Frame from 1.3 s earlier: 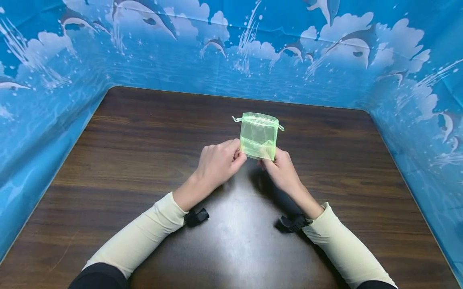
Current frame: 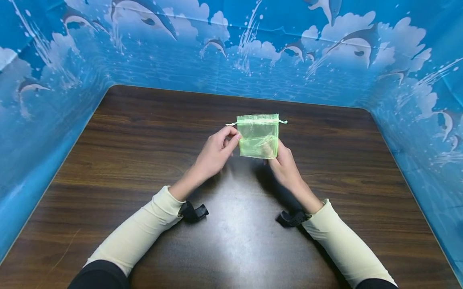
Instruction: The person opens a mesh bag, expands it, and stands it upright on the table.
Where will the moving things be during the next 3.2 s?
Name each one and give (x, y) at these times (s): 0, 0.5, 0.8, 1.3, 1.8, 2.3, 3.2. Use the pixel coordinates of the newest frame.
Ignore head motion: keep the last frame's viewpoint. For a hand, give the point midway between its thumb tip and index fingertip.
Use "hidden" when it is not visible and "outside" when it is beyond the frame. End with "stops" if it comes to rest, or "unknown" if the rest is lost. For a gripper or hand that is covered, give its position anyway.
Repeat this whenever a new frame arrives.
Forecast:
light green mesh drawstring bag: (258, 136) (265, 138) (262, 139) (254, 142) (250, 140) (254, 138) (251, 151)
left hand: (236, 137) (242, 142) (243, 150) (232, 155) (228, 152) (236, 144) (233, 150)
right hand: (258, 145) (256, 150) (252, 155) (250, 159) (254, 158) (256, 150) (256, 156)

